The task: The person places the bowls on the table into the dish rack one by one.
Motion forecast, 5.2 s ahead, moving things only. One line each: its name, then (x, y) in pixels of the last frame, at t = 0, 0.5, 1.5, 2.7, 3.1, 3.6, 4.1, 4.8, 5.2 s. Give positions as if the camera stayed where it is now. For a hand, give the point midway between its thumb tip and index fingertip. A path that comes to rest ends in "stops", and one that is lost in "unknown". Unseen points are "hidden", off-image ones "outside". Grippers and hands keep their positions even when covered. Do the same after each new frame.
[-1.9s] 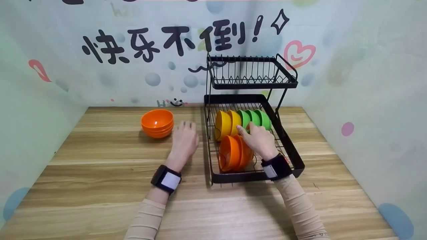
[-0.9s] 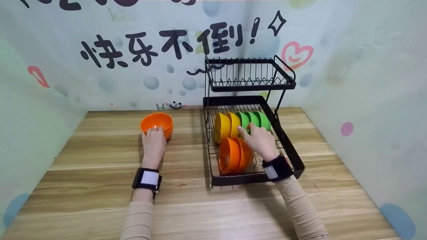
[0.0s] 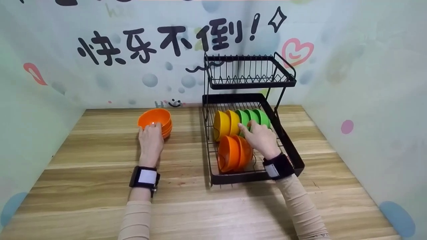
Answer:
orange plastic bowl: (154, 119) (159, 113) (227, 115) (260, 122) (264, 125) (264, 134) (257, 146) (252, 151) (252, 151)
left hand: (158, 125) (164, 121) (222, 128) (212, 142) (208, 147) stops
right hand: (243, 122) (242, 121) (241, 105) (269, 106) (271, 109) (267, 116) (255, 127) (246, 129) (245, 128)

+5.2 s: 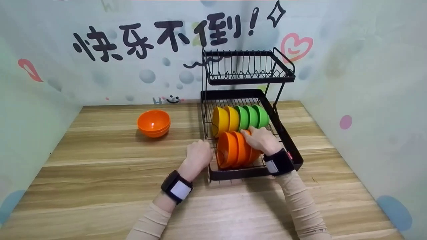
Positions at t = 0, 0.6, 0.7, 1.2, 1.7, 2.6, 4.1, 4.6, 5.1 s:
orange plastic bowl: (154, 121) (154, 121) (154, 121) (154, 121) (154, 120) (155, 118) (225, 117) (227, 118) (235, 118)
left hand: (207, 144) (198, 131) (190, 125) (163, 120) (158, 128) (160, 123) (221, 129) (226, 132) (228, 131)
right hand: (244, 124) (247, 120) (250, 118) (254, 111) (253, 111) (252, 110) (237, 109) (238, 108) (244, 104)

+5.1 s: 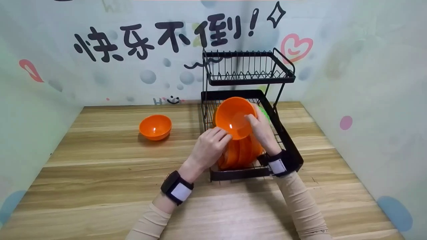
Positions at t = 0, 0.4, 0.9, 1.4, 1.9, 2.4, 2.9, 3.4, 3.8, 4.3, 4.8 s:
orange plastic bowl: (236, 118) (257, 114) (271, 124) (267, 138) (262, 146) stops
left hand: (228, 132) (212, 133) (207, 145) (206, 146) (206, 146) (206, 146) (206, 142) (185, 125) (172, 121) (165, 126) (163, 129)
right hand: (244, 104) (265, 99) (273, 107) (264, 117) (256, 122) (255, 124) (255, 125) (256, 118) (255, 114) stops

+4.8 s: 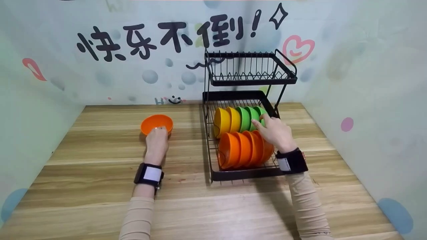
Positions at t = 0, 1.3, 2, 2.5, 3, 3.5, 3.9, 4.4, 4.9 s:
orange plastic bowl: (157, 125) (160, 124) (183, 110) (200, 111) (212, 114) (222, 117) (228, 119) stops
left hand: (164, 129) (164, 128) (183, 118) (198, 121) (209, 124) (218, 128) (223, 131) (227, 131) (228, 132)
right hand: (255, 116) (255, 115) (252, 111) (246, 111) (244, 111) stops

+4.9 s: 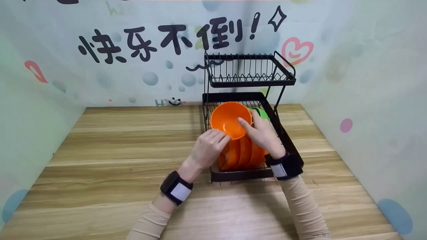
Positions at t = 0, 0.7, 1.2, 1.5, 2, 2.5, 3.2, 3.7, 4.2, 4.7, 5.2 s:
orange plastic bowl: (231, 121) (233, 121) (234, 121) (234, 122) (237, 123) (242, 123) (253, 118) (264, 118) (276, 121) (282, 126) (281, 136)
left hand: (227, 133) (229, 133) (230, 134) (231, 135) (231, 135) (229, 134) (218, 132) (207, 137) (206, 142) stops
right hand: (240, 111) (240, 107) (241, 107) (242, 107) (245, 106) (249, 105) (260, 102) (271, 100) (281, 102) (284, 107) (277, 117)

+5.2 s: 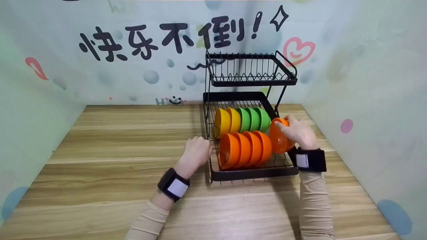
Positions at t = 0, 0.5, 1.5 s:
orange plastic bowl: (282, 136) (280, 141) (274, 146)
right hand: (278, 117) (274, 124) (266, 126)

